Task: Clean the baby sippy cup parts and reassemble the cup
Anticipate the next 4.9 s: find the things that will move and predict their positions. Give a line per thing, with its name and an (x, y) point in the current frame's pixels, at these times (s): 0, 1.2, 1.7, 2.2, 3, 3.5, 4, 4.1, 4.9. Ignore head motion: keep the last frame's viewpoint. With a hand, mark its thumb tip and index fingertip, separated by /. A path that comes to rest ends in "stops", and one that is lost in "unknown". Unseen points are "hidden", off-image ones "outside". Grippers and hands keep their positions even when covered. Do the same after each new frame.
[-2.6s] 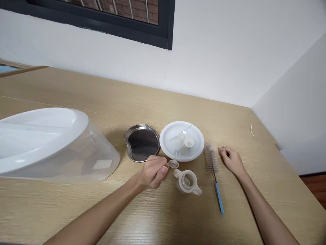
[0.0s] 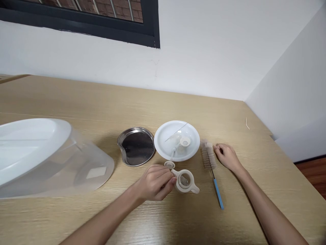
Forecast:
weighted straw with round valve top: (171, 159) (171, 159) (171, 159) (171, 159) (169, 154) (148, 137) (134, 136) (131, 136) (135, 137)
left hand: (173, 178)/(169, 188) (174, 177)/(170, 186) (174, 174)/(169, 183) (166, 170)/(160, 185) (168, 161)/(169, 155) (144, 146)/(144, 138) unknown
right hand: (214, 146)/(219, 154) (214, 147)/(219, 155) (213, 150)/(218, 156) (217, 144)/(221, 154) (221, 144)/(220, 153) stops

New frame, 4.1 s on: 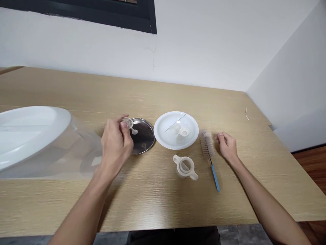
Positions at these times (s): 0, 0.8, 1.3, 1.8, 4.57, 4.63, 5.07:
clear plastic pitcher with white lid: (50, 144) (50, 144) (50, 144) (50, 144) (104, 166) (119, 165) (171, 156)
weighted straw with round valve top: (130, 125) (134, 127) (148, 130) (164, 137) hidden hidden hidden
left hand: (125, 124)/(127, 117) (132, 127)/(134, 121) (142, 135)/(147, 130) (156, 141)/(163, 137) (100, 145)/(4, 191) (132, 145)/(49, 180) (209, 160)/(181, 157)

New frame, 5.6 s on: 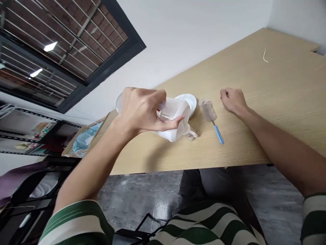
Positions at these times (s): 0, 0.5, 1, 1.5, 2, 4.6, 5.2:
clear plastic pitcher with white lid: (164, 118) (160, 119) (166, 102) (169, 92) (143, 105) (129, 129) (119, 128)
left hand: (180, 117)/(154, 112) (164, 113)/(142, 113) unknown

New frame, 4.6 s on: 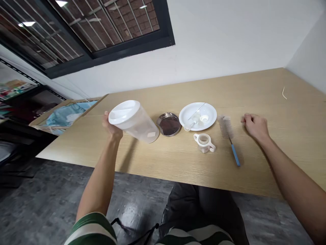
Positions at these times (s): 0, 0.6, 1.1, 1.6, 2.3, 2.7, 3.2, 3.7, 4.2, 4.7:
bottle brush with blue handle: (231, 141) (231, 141) (231, 141) (231, 141) (231, 141) (231, 141) (232, 135) (242, 117) (242, 106) (234, 105)
weighted straw with round valve top: (190, 126) (190, 125) (181, 106) (195, 117) (186, 110) (185, 115) (184, 118) (192, 123) (192, 123) hidden
clear plastic cup cap: hidden hidden hidden hidden hidden hidden hidden (196, 113) (194, 101) (186, 113)
left hand: (101, 112)/(118, 118) (186, 132)/(190, 123) (180, 111)/(182, 100) (190, 124)/(200, 107) (185, 113)/(187, 103) (185, 117)/(186, 110) (184, 120)/(183, 113) (202, 114)/(190, 115) (200, 104)/(189, 106) (192, 116)/(184, 106)
right hand: (246, 115)/(243, 122) (245, 114)/(243, 123) (244, 114)/(241, 123) (243, 113)/(241, 123) (230, 125)/(249, 132) (227, 136)/(244, 143) (232, 141)/(241, 145) (241, 118)/(243, 125) (242, 115)/(241, 115) (236, 113)/(235, 116)

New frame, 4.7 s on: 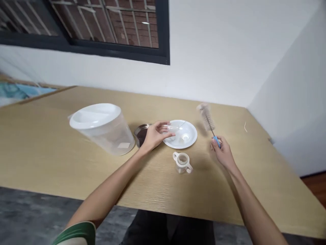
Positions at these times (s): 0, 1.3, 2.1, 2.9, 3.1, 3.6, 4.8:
bottle brush with blue handle: (212, 131) (201, 137) (200, 141) (200, 139) (199, 142) (197, 143) (215, 134)
clear plastic cup cap: (170, 130) (170, 130) (172, 128) (170, 131) (169, 131) (166, 132) (144, 135)
left hand: (175, 135)/(169, 123) (172, 136)/(165, 123) (164, 126)/(171, 130) (172, 138)/(162, 121) (172, 138)/(163, 122) (166, 135)/(162, 123) (148, 134)/(139, 133)
right hand: (213, 139)/(212, 141) (205, 147)/(203, 145) (204, 148)/(202, 146) (205, 148)/(203, 147) (205, 149)/(201, 147) (204, 150)/(200, 146) (218, 142)/(215, 141)

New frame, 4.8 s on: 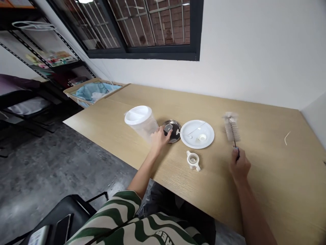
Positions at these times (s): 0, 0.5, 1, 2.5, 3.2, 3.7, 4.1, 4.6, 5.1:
bottle brush with blue handle: (234, 141) (234, 140) (237, 142) (218, 145) (212, 148) (217, 145) (215, 147) (215, 144) (213, 148)
weighted straw with round valve top: (193, 140) (193, 140) (197, 138) (187, 134) (186, 132) (186, 131) (182, 129) (184, 130) (185, 133)
left hand: (170, 130)/(164, 128) (173, 130)/(168, 126) (198, 143)/(196, 138) (191, 137)/(187, 128) (190, 136)/(187, 125) (186, 133)/(187, 125) (185, 132)/(185, 125) (185, 133)/(180, 135) (185, 135)/(183, 136)
right hand: (235, 150)/(234, 148) (237, 149)/(234, 147) (239, 149)/(236, 147) (218, 154)/(217, 152) (217, 155)/(215, 151) (218, 154)/(217, 150) (216, 155)/(215, 150) (218, 154)/(217, 150) (215, 155)/(213, 150)

